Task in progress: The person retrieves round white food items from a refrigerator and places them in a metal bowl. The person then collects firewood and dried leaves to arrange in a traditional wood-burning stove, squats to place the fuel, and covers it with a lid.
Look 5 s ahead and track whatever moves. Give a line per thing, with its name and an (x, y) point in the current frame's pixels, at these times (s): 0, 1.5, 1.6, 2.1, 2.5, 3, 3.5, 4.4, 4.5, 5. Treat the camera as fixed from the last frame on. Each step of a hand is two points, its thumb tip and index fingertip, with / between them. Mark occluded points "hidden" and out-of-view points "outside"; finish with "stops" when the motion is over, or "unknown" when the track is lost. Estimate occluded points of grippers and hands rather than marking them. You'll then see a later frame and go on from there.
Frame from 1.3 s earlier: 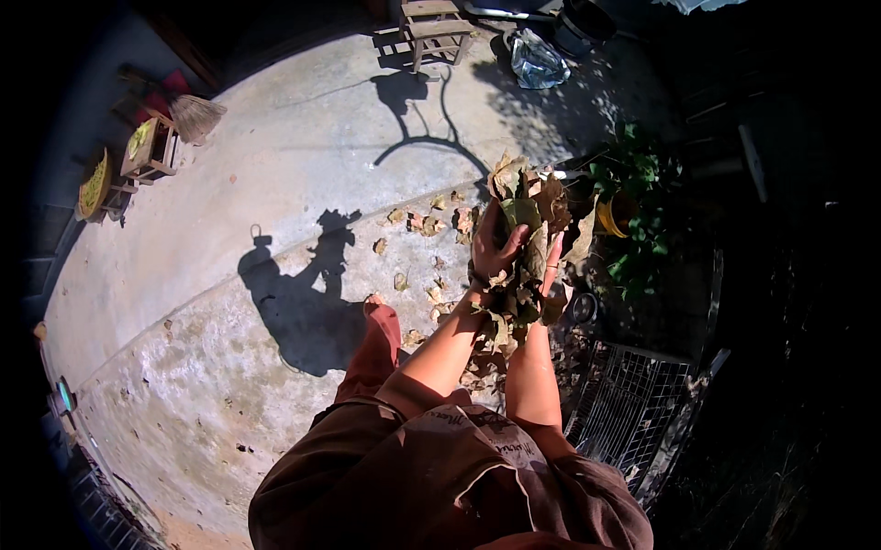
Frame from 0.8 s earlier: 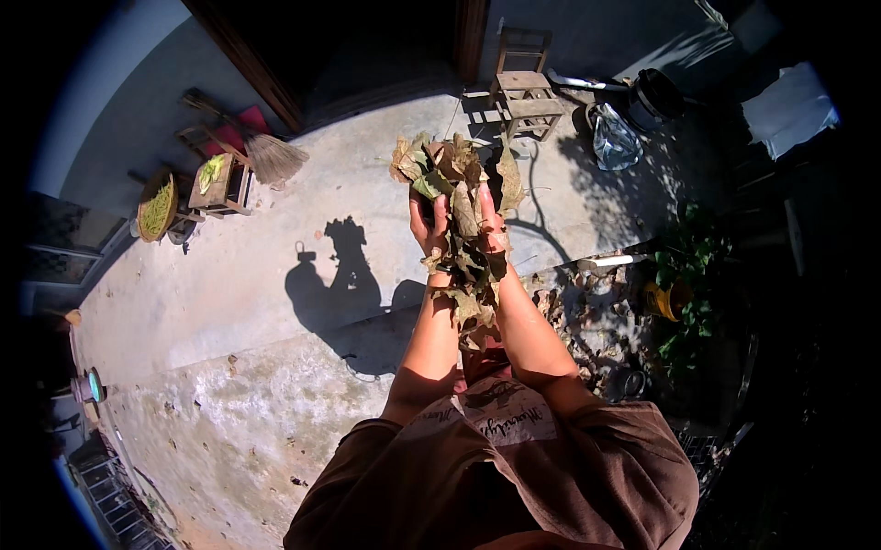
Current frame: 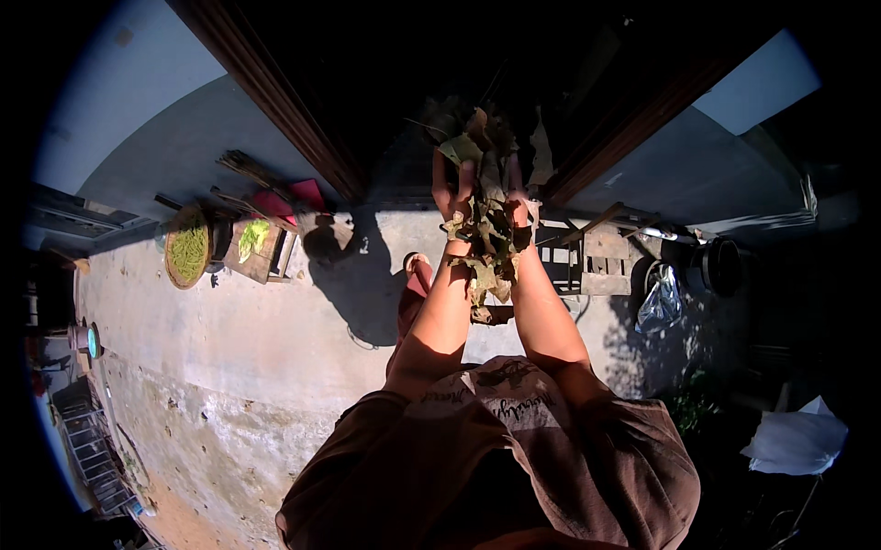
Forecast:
bunch of dried leaves: (485, 199) outside outside outside (613, 1) (626, 2) (643, 10) (638, 19) (636, 20) (638, 26)
left hand: (470, 160)/(456, 136) outside outside outside outside outside outside outside outside outside
right hand: (488, 169)/(493, 150) outside outside outside outside outside outside (666, 1)/(666, 5) (666, 4)/(666, 8) (678, 6)/(677, 7)

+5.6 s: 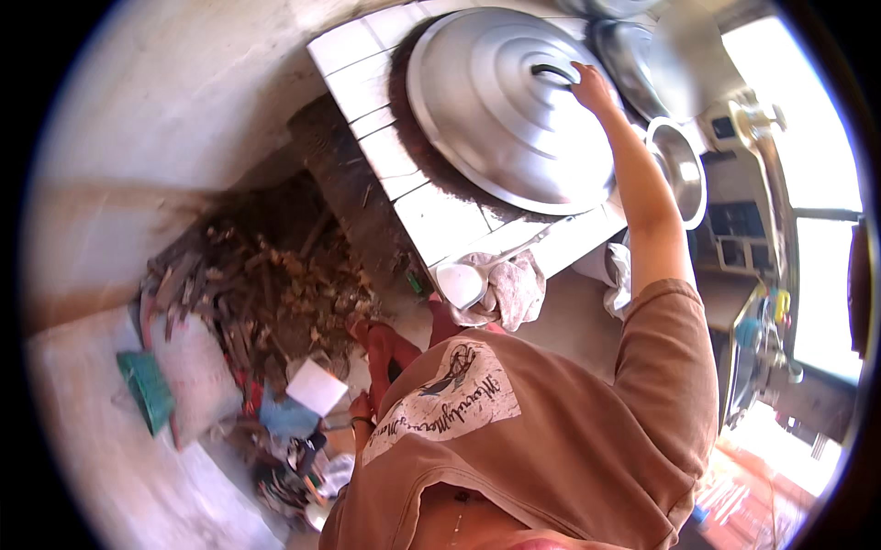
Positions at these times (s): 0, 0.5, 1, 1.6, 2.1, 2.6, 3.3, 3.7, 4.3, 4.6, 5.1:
large round metal lid with black handle: (512, 110) (497, 107) (489, 124) (517, 113) (510, 106) (492, 110) (492, 110) (492, 110) (492, 110) hidden hidden
left hand: (362, 386)/(371, 392) (411, 414)/(417, 417) (387, 409)/(390, 412) (344, 377)/(346, 379) (358, 378)/(360, 379) (372, 396)/(381, 406) (311, 424)/(316, 426) (275, 427)/(275, 429) (255, 355)/(254, 356) (273, 271)/(273, 273) (279, 278)/(274, 268)
right hand: (575, 82)/(571, 62) (545, 70)/(543, 68) (454, 165)/(447, 149) (526, 103)/(524, 94) (533, 76)/(534, 73) (496, 92)/(493, 78) (355, 363)/(350, 342) (346, 370)/(357, 341) (292, 337)/(309, 319) (315, 308)/(330, 292) (335, 253)/(353, 242)

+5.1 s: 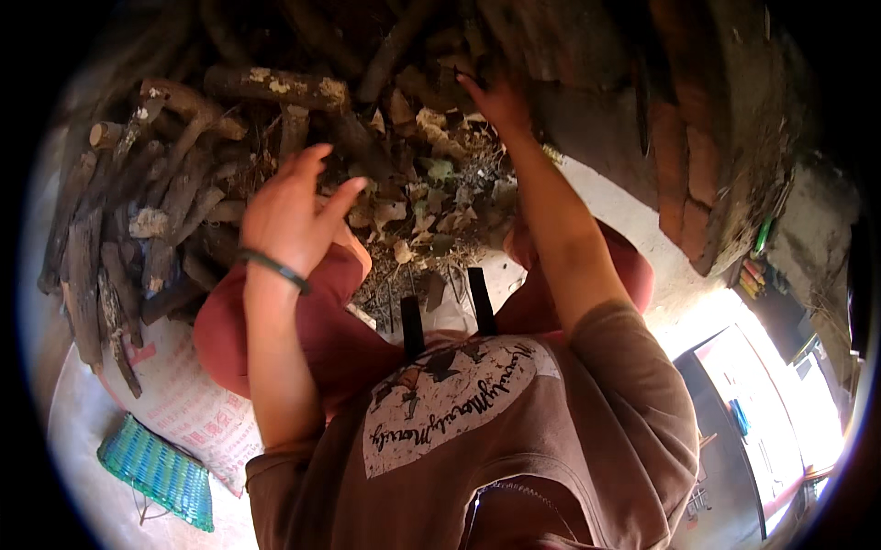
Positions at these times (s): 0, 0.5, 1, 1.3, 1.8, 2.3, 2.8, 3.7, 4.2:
bunch of dried leaves: (424, 179) (431, 183) (444, 188) (528, 250) (855, 313) hidden hidden hidden hidden
left hand: (354, 182)/(324, 148) (417, 213)/(387, 198) (437, 210)/(434, 181) (523, 289)/(506, 196) (488, 244)/(484, 141) (505, 159)/(491, 120) (479, 165)/(468, 119) (527, 199)/(495, 119) (366, 188)/(322, 140)
right hand: (464, 85)/(500, 64) (413, 169)/(434, 119) (426, 207)/(447, 155) (494, 214)/(509, 170) (829, 220)/(816, 179) unknown

